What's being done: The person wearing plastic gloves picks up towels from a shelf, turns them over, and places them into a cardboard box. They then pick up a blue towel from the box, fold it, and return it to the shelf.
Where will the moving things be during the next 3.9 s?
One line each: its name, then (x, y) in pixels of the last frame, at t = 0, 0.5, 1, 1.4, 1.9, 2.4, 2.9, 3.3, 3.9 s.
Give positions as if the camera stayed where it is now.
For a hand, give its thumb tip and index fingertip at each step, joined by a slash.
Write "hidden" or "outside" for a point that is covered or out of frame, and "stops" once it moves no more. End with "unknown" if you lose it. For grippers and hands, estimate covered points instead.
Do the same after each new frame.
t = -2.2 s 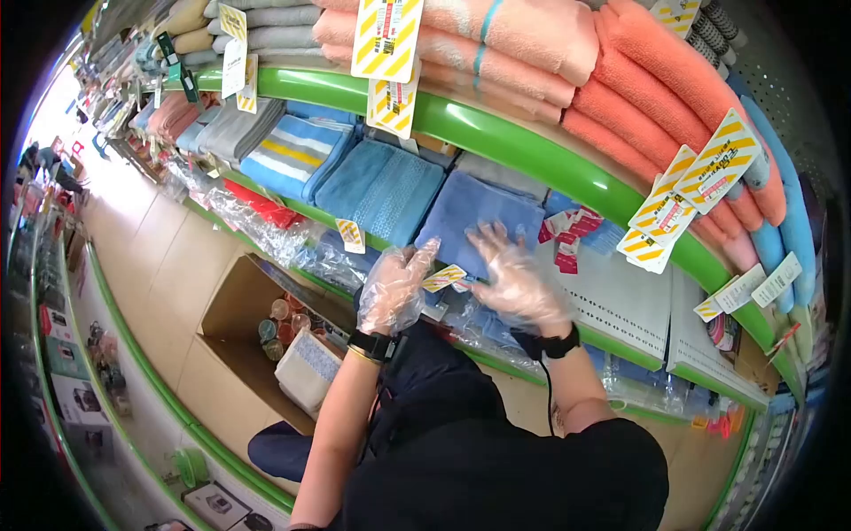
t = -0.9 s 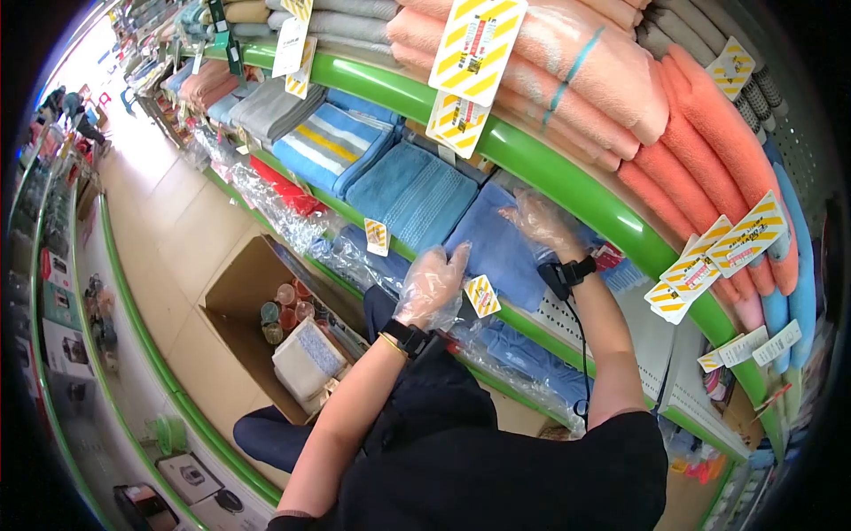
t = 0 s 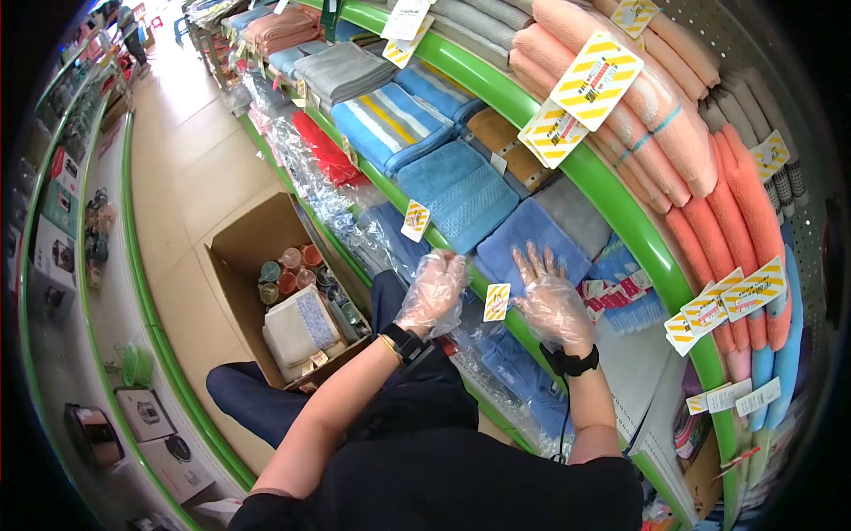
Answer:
left hand: (463, 260)/(461, 261) (455, 222)/(448, 221) (467, 212)/(466, 204) (465, 209)/(469, 208) (462, 217)/(463, 220) (451, 225)/(444, 227) (349, 321)/(347, 326) (284, 357)/(274, 349) (288, 350)/(293, 350)
right hand: (514, 302)/(521, 251) (491, 223)/(499, 174) (463, 181)/(475, 157) (453, 187)/(455, 157) (453, 194)/(450, 167) (451, 199)/(467, 171) (352, 293)/(360, 243) (326, 369)/(321, 350) (339, 357)/(337, 345)

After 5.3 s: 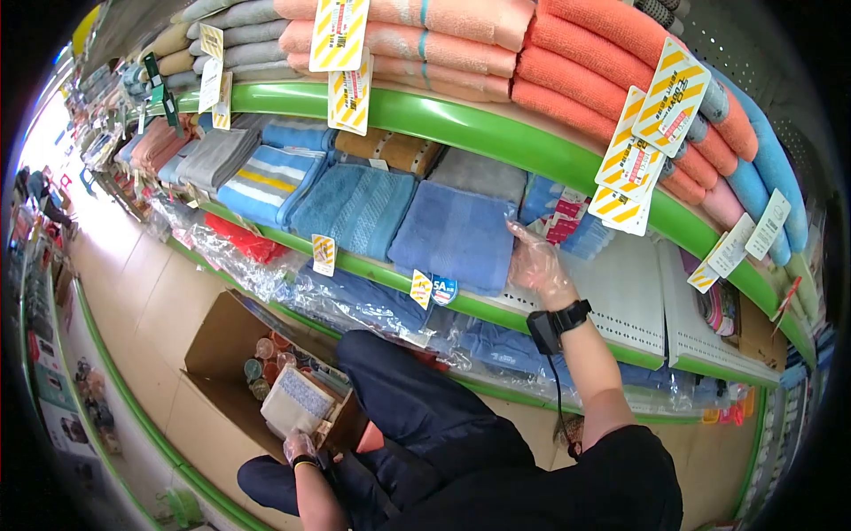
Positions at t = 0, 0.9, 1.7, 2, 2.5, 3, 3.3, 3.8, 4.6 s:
folded periwinkle-blue towels with yellow striped tag: (456, 235) (361, 375) (289, 406) (294, 403) (297, 402) (296, 404) (294, 405) (268, 418) (268, 418)
folded blue towels with blue 5A shield label: hidden (453, 242) (453, 242) (453, 242) (453, 242) (452, 240) (451, 246) (370, 392) (287, 407)
left hand: (299, 434)/(301, 435) (261, 415)/(276, 398) (288, 427)/(282, 421) (292, 431)/(293, 432) (289, 432)/(291, 433) (290, 434)/(292, 434) (290, 434)/(288, 432) (279, 415)/(280, 408) (282, 427)/(275, 423)
right hand: (510, 222)/(488, 219) (402, 340)/(396, 341) (313, 406)/(312, 378) (377, 367)/(366, 350) (531, 255)/(514, 254) (488, 228)/(475, 235) (496, 265)/(484, 242) (417, 379)/(401, 370) (321, 400)/(317, 386)

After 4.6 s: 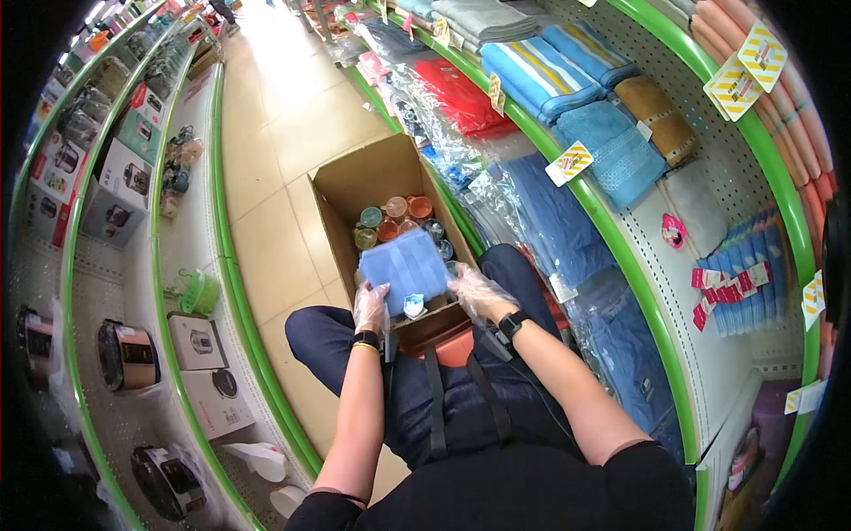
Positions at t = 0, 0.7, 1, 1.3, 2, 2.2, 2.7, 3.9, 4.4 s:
folded periwinkle-blue towels with yellow striped tag: (380, 269) (380, 269) (380, 269) (380, 269) (380, 269) (380, 269) (415, 269) (404, 263) (494, 296)
folded blue towels with blue 5A shield label: (404, 271) (407, 268) (449, 287) (486, 291) (671, 238) (658, 241) stops
left hand: (390, 286)/(380, 277) (388, 293)/(386, 272) (403, 310)/(413, 275) (444, 313)/(452, 275) (404, 288)/(407, 288) (403, 288)/(406, 288) (391, 283)/(388, 280) (378, 275)/(380, 275) (444, 311)/(446, 284)
right hand: (449, 286)/(450, 270) (494, 274)/(482, 272) (519, 259)/(478, 280) (535, 298)/(521, 293) (688, 270)/(683, 259) (667, 284)/(672, 274) (689, 265)/(703, 269) (501, 287)/(499, 274) (540, 293)/(517, 281)

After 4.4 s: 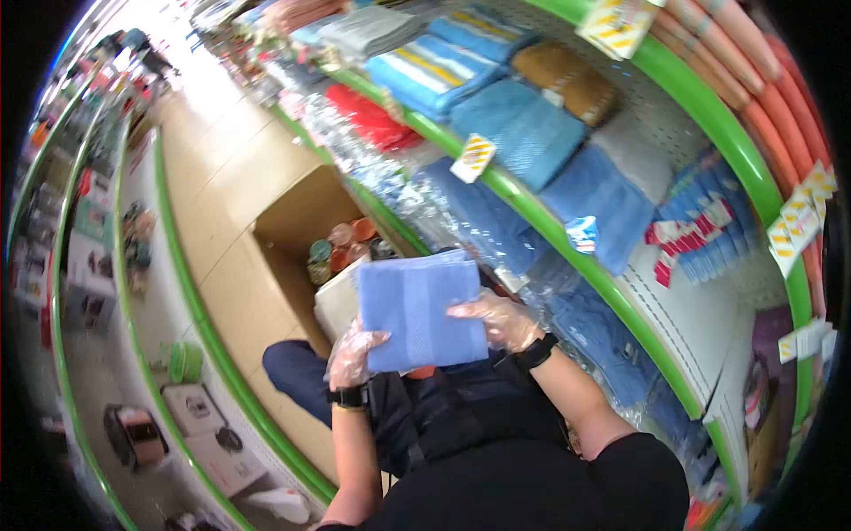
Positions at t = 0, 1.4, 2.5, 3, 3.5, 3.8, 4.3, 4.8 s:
folded periwinkle-blue towels with yellow striped tag: (422, 312) (619, 211) (361, 296) (363, 299) (363, 299) (365, 299) (360, 295) (360, 295)
folded blue towels with blue 5A shield label: (598, 207) (598, 207) (598, 207) (598, 207) (598, 207) (601, 205) (613, 233) (409, 334)
left hand: (380, 336)/(381, 308) (357, 314)/(361, 305) (339, 305)/(343, 305) (339, 318)/(343, 321) (341, 316)/(343, 325) (339, 318)/(344, 326) (336, 298)/(321, 289) (383, 351)/(383, 332)
right hand: (464, 299)/(443, 291) (641, 233)/(650, 216) (464, 301)/(461, 294) (645, 243)/(638, 230) (663, 227)/(649, 222) (637, 221)/(628, 212) (655, 260)/(650, 241) (431, 323)/(424, 305)

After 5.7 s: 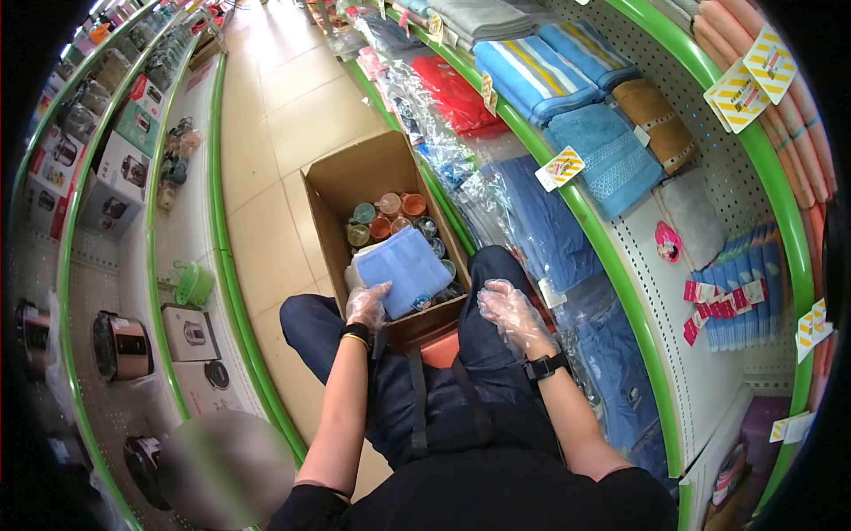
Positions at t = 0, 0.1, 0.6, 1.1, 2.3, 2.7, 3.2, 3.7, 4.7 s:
folded periwinkle-blue towels with yellow striped tag: (400, 268) (400, 268) (400, 268) (400, 268) (400, 276) (402, 275) (399, 275) (405, 267) (685, 261)
folded blue towels with blue 5A shield label: (403, 271) (404, 268) (436, 289) (595, 282) (656, 252) stops
left hand: (389, 287)/(380, 291) (389, 282)/(383, 284) (390, 294)/(394, 284) (401, 293)/(409, 289) (367, 282)/(364, 280) (391, 281)/(382, 290) (392, 299)/(380, 302) (376, 302)/(377, 290) (388, 282)/(394, 286)
right hand: (487, 299)/(489, 285) (483, 300)/(483, 286) (511, 278)/(480, 283) (641, 314)/(615, 300) (691, 305)/(705, 293) (623, 281)/(631, 268) (417, 276)/(440, 261) (441, 284)/(433, 270) (715, 307)/(708, 289)

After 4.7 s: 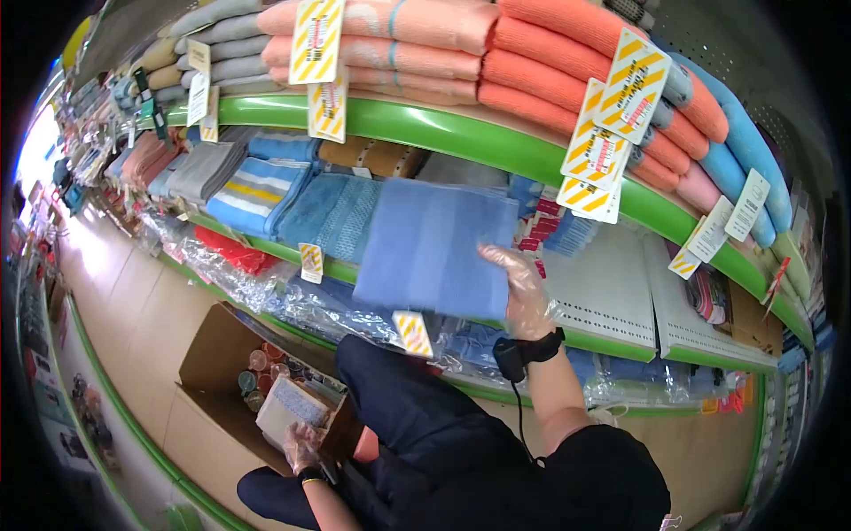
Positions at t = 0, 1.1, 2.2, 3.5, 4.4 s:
folded periwinkle-blue towels with yellow striped tag: (437, 250) (440, 243) (440, 243) (439, 233) (306, 354)
left hand: (288, 426)/(297, 425) (304, 442)/(301, 443) (288, 438)/(295, 443) (285, 436)/(295, 441) (223, 413)/(233, 388)
right hand: (493, 257)/(476, 250) (485, 224)/(513, 199) (526, 251)/(516, 249) (469, 256)/(469, 235) (319, 346)/(309, 343)

